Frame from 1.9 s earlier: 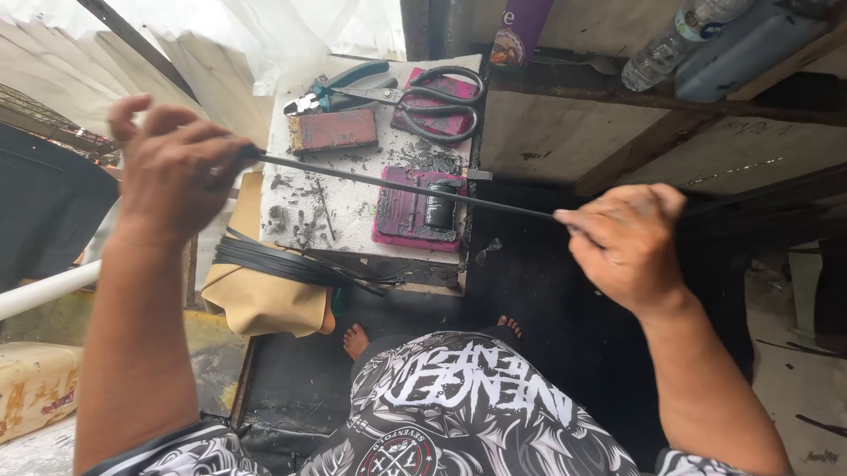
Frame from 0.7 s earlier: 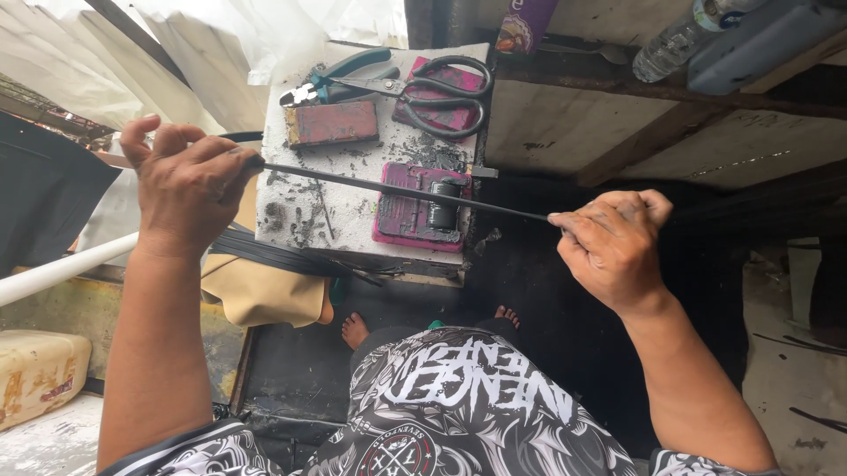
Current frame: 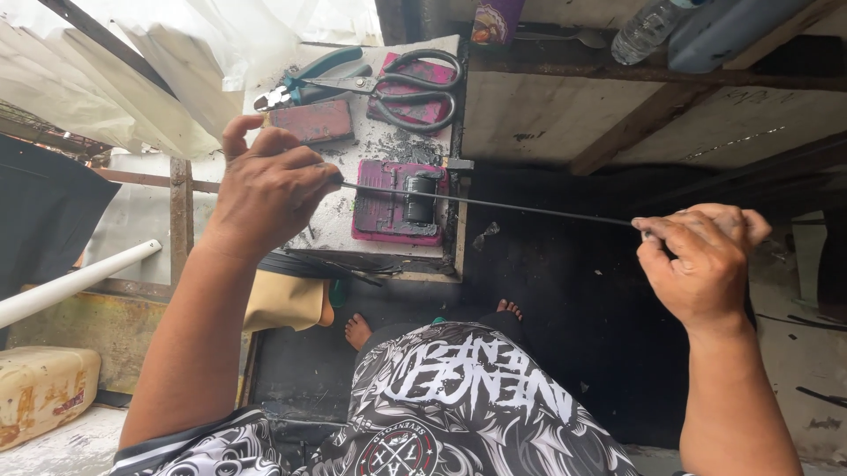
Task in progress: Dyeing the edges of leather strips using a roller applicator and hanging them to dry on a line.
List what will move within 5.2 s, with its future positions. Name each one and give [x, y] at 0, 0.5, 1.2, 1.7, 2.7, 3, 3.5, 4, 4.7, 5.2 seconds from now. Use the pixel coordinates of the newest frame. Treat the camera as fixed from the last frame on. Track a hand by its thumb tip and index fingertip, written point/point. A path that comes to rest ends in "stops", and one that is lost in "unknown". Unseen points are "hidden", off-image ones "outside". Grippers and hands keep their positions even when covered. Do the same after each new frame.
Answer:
black leather strip: [510, 206] [573, 211] [584, 218] [583, 209] [401, 185] [360, 185] [369, 192] [455, 197] [555, 205] [566, 202]
left hand: [338, 170]/[326, 187] [408, 185]/[405, 187] [434, 175]/[422, 174] [447, 165]/[447, 155] [252, 187]/[254, 157] [213, 176]/[204, 170] [240, 182]/[232, 178] [311, 185]/[304, 188] [412, 189]/[389, 199] [428, 183]/[411, 181]
right hand: [661, 223]/[639, 227] [721, 232]/[706, 232] [704, 252]/[688, 240] [655, 244]/[631, 246] [490, 186]/[478, 181] [456, 186]/[431, 183] [469, 196]/[450, 196] [554, 202]/[535, 204] [654, 208]/[630, 210] [651, 213]/[633, 202]

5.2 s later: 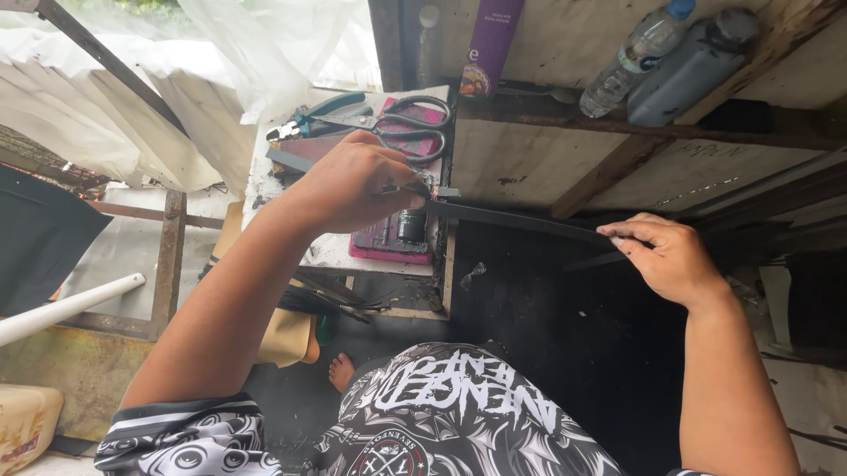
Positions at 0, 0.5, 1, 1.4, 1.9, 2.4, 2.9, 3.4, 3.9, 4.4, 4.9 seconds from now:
black leather strip: [543, 226] [544, 230] [532, 225] [469, 214] [365, 200] [353, 209] [405, 214] [477, 221] [551, 234] [616, 252] [699, 248]
left hand: [422, 204]/[406, 203] [441, 182]/[432, 182] [443, 185]/[441, 186] [353, 195]/[361, 180] [172, 193]/[167, 184] [188, 196]/[180, 201] [251, 198]/[237, 203] [312, 196]/[294, 213] [381, 208]/[372, 215] [422, 210]/[402, 224] [468, 228]/[457, 223]
right hand: [618, 240]/[602, 230] [597, 230]/[575, 236] [566, 220]/[545, 233] [522, 217]/[504, 216] [472, 207]/[449, 198] [462, 211]/[437, 210] [521, 218]/[496, 218] [587, 231]/[562, 230] [648, 251]/[630, 247] [702, 269]/[684, 262] [786, 279]/[776, 253]

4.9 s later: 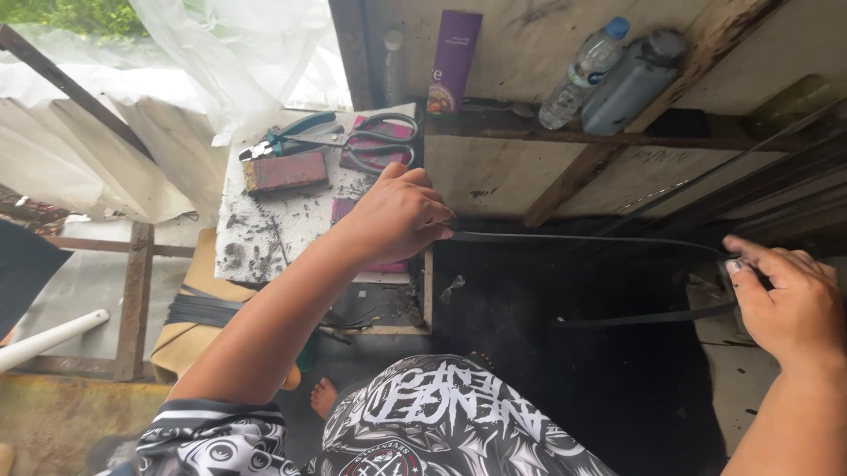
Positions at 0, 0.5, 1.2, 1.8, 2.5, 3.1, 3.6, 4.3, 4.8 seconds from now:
black leather strip: [662, 241] [729, 235] [809, 210] [760, 193] [612, 228] [397, 263] outside hidden outside
left hand: [449, 235]/[438, 231] [476, 238]/[437, 251] [495, 278]/[491, 293] [490, 288]/[489, 301] [416, 351]/[430, 340] [233, 459]/[248, 443] outside outside unknown
right hand: [741, 266]/[730, 243] [825, 283]/[821, 267] outside [832, 255]/[832, 228] [720, 268]/[711, 259] [546, 323]/[523, 305] outside/[135, 437] unknown

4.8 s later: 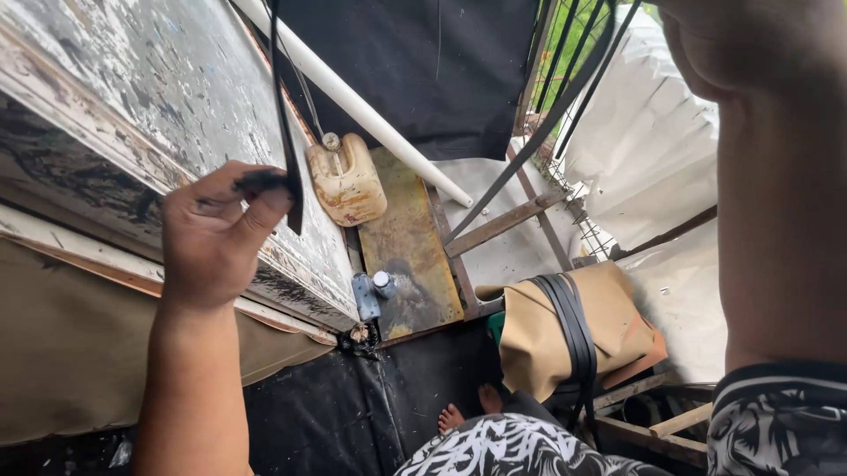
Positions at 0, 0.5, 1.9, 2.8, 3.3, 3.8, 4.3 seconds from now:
black leather strip: [576, 86] [521, 28] outside outside outside outside outside
left hand: [285, 195]/[284, 179] [256, 49]/[246, 31] outside outside outside outside outside

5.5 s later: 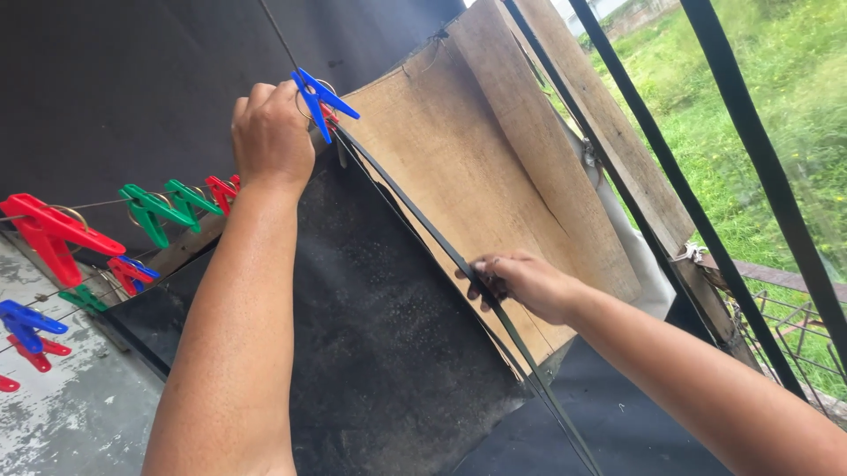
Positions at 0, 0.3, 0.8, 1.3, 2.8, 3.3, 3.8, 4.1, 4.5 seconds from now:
black leather strip: [510, 328] [519, 348] [524, 345] [516, 351] [522, 379] [522, 379] hidden hidden hidden
left hand: [294, 94]/[298, 116] [291, 124]/[296, 84] [296, 173]/[307, 107] [335, 294]/[300, 245] outside outside outside outside unknown
right hand: [482, 265]/[457, 278] [507, 295]/[478, 311] [529, 314]/[510, 334] [539, 336]/[522, 352] [569, 368]/[554, 391] outside unknown

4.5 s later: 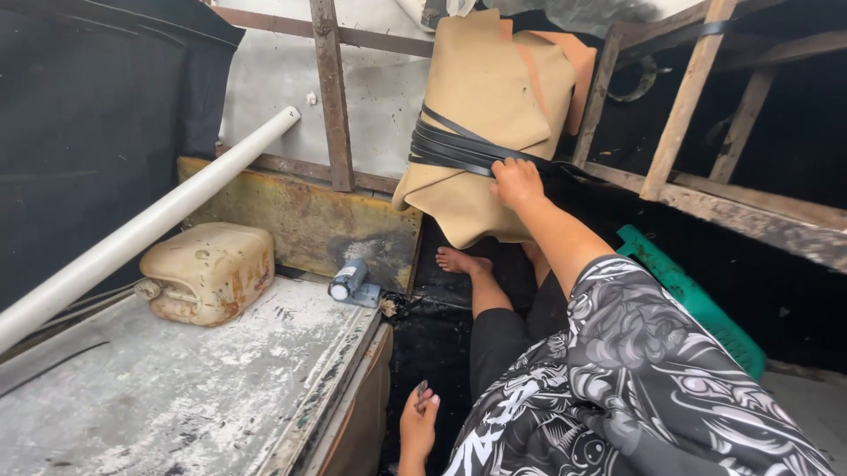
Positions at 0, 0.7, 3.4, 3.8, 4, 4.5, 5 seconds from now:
black leather strip: [476, 169] [573, 289] [737, 279] [750, 311] outside outside outside
left hand: [435, 397]/[421, 384] [485, 241]/[492, 232] [430, 288]/[432, 267] [438, 299]/[438, 266] [569, 308]/[547, 290] outside outside
right hand: [497, 183]/[499, 172] [631, 327]/[622, 315] unknown

